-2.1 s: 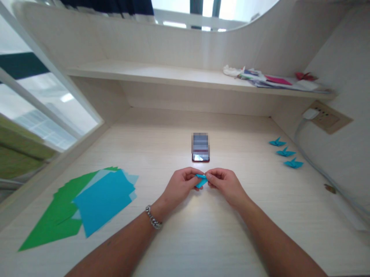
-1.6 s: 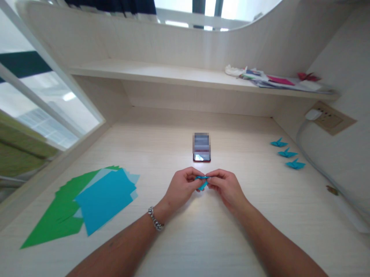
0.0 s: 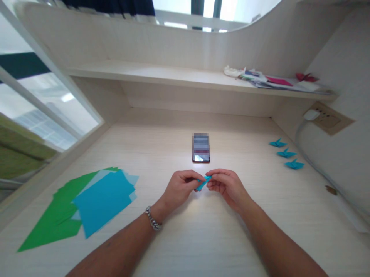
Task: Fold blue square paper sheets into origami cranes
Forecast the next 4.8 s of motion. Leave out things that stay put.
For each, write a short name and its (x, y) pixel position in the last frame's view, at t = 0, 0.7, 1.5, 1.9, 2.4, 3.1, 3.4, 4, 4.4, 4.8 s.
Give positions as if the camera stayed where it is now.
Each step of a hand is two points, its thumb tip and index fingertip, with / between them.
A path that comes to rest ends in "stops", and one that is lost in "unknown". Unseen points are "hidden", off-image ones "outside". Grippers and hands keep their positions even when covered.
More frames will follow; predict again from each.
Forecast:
right hand: (211, 176)/(207, 175) (208, 178)/(208, 180) (205, 182)/(204, 181) (206, 181)/(206, 182) (206, 180)/(205, 181) (204, 181)/(204, 182) (205, 181)/(207, 185) (208, 180)/(209, 185) (210, 178)/(211, 182) (210, 177)/(211, 181)

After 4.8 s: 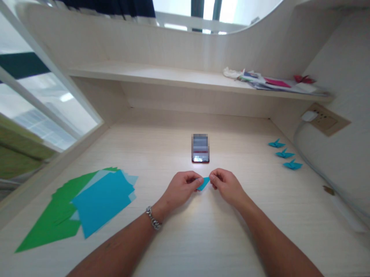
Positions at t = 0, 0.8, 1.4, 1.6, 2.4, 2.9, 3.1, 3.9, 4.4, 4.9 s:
folded blue origami paper: (203, 184) (204, 187) (206, 189) (212, 183) (201, 175) (202, 173) (202, 174) (202, 177) stops
left hand: (204, 180)/(205, 184) (202, 183)/(203, 187) (198, 187)/(201, 193) (199, 186)/(203, 187) (200, 174)/(202, 177) (201, 174)/(200, 174) (201, 175)/(199, 176) (204, 177)/(201, 179) (204, 176)/(202, 177) (199, 171)/(199, 176)
right hand: (209, 177)/(210, 182) (213, 185)/(210, 188) (212, 180)/(213, 185) (217, 176)/(218, 181) (200, 185)/(207, 165) (206, 174)/(205, 173) (201, 183)/(205, 170) (207, 175)/(208, 176) (208, 176)/(205, 176) (208, 176)/(206, 174)

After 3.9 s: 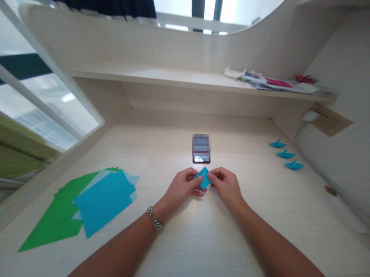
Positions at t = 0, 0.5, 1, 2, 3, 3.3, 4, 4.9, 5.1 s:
left hand: (205, 177)/(202, 179) (205, 176)/(203, 177) (200, 171)/(201, 176) (204, 178)/(202, 177) (202, 175)/(202, 178) (203, 177)/(202, 178) (203, 180)/(203, 178) (202, 174)/(202, 182) (204, 178)/(202, 172)
right hand: (208, 175)/(209, 176) (209, 176)/(206, 176) (209, 177)/(207, 174) (209, 177)/(207, 175) (208, 178)/(206, 176) (208, 176)/(207, 176) (210, 182)/(204, 181) (203, 185)/(201, 186) (206, 177)/(206, 181)

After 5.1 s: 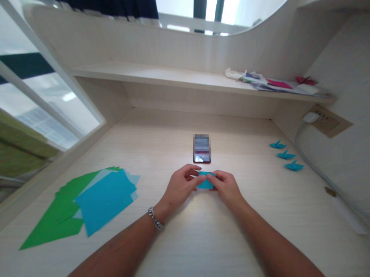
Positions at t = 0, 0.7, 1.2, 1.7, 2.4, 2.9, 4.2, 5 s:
folded blue origami paper: (205, 181) (207, 179) (207, 175) (206, 175) (197, 173) (202, 183) (198, 180) (199, 187)
left hand: (205, 178)/(203, 172) (206, 188)/(208, 169) (206, 183)/(207, 167) (205, 180)/(207, 170) (200, 181)/(202, 162) (205, 186)/(208, 168) (202, 174)/(204, 170) (204, 182)/(209, 174)
right hand: (207, 177)/(206, 181) (207, 176)/(205, 179) (211, 170)/(205, 175) (214, 167)/(204, 174) (206, 178)/(200, 173) (209, 179)/(207, 178) (206, 175)/(202, 178) (203, 183)/(202, 177)

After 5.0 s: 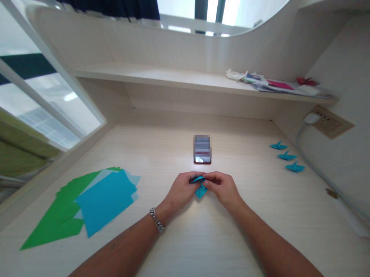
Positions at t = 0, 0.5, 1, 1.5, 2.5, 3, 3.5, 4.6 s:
left hand: (205, 183)/(210, 175) (206, 182)/(210, 175) (204, 182)/(208, 173) (206, 184)/(210, 176) (207, 188)/(205, 196) (208, 192)/(205, 199) (208, 193)/(205, 200) (204, 183)/(208, 176)

